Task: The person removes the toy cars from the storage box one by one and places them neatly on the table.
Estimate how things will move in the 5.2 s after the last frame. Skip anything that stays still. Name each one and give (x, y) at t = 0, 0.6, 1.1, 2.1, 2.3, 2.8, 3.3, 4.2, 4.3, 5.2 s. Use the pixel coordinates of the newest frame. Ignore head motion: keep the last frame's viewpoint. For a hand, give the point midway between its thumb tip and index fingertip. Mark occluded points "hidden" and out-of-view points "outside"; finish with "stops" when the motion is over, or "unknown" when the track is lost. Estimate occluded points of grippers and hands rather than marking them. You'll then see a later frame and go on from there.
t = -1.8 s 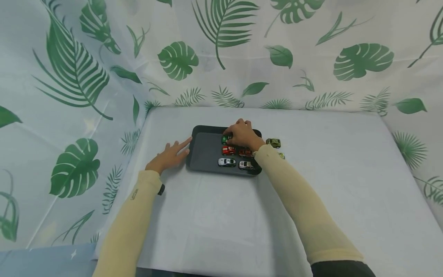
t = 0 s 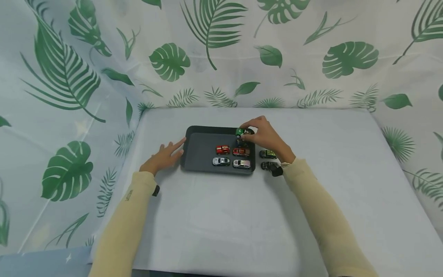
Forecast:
green toy car: (243, 132) (268, 132) (283, 136) (288, 143) stops
right hand: (249, 133) (274, 133) (289, 137) (295, 143) (294, 144) (292, 145) (292, 138) (299, 106) (297, 102) (256, 93)

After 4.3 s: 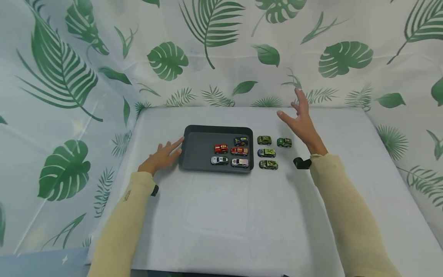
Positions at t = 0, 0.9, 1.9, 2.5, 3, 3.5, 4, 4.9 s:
right hand: (294, 100) (254, 92) (223, 120) (226, 134) (227, 140) (227, 144) stops

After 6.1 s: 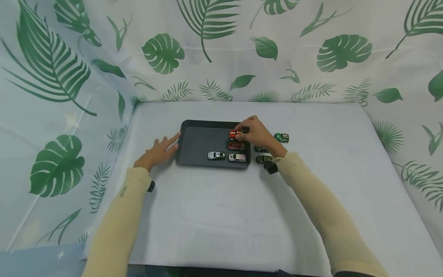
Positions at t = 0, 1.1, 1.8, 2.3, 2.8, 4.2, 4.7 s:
red toy car: (235, 135) (276, 137) (283, 146) stops
right hand: (243, 134) (283, 137) (290, 146) (291, 148) (291, 148) (274, 112) (251, 114)

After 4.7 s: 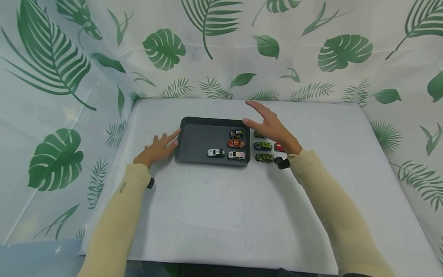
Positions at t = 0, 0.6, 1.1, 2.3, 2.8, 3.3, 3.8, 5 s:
white and black toy police car: (216, 153) (216, 153) (216, 153) (216, 153) (214, 152) (214, 152) (218, 147) (250, 140)
right hand: (252, 112) (233, 119) (220, 128) (217, 150) (219, 153) (219, 152) (223, 148) (254, 141)

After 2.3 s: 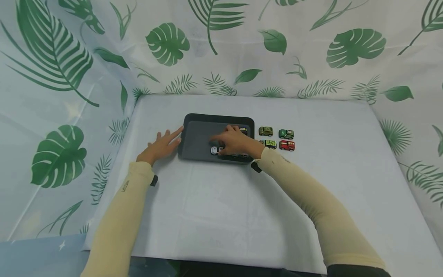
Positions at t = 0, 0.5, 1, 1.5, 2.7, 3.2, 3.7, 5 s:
white and black toy police car: (218, 151) (218, 150) (218, 149) (222, 145) (255, 138) (274, 140) (287, 148) (288, 158)
right hand: (221, 148) (222, 151) (223, 150) (227, 146) (259, 140) (278, 142) (291, 149) (294, 159)

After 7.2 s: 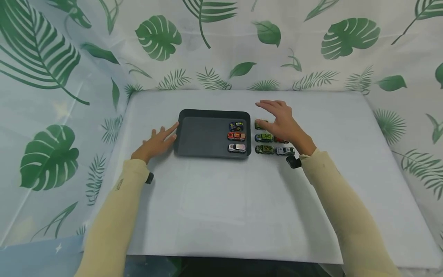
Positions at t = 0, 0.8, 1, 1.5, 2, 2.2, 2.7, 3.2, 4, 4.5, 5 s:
dark blue toy car: (236, 125) (236, 125) (236, 125) (236, 125) (236, 125) (236, 126) (235, 126) (235, 126) (237, 123) (247, 118) (257, 118)
right hand: (264, 114) (244, 109) (241, 111) (239, 116) (241, 120) (241, 122) (241, 125) (241, 126) (243, 123) (251, 119) (262, 119)

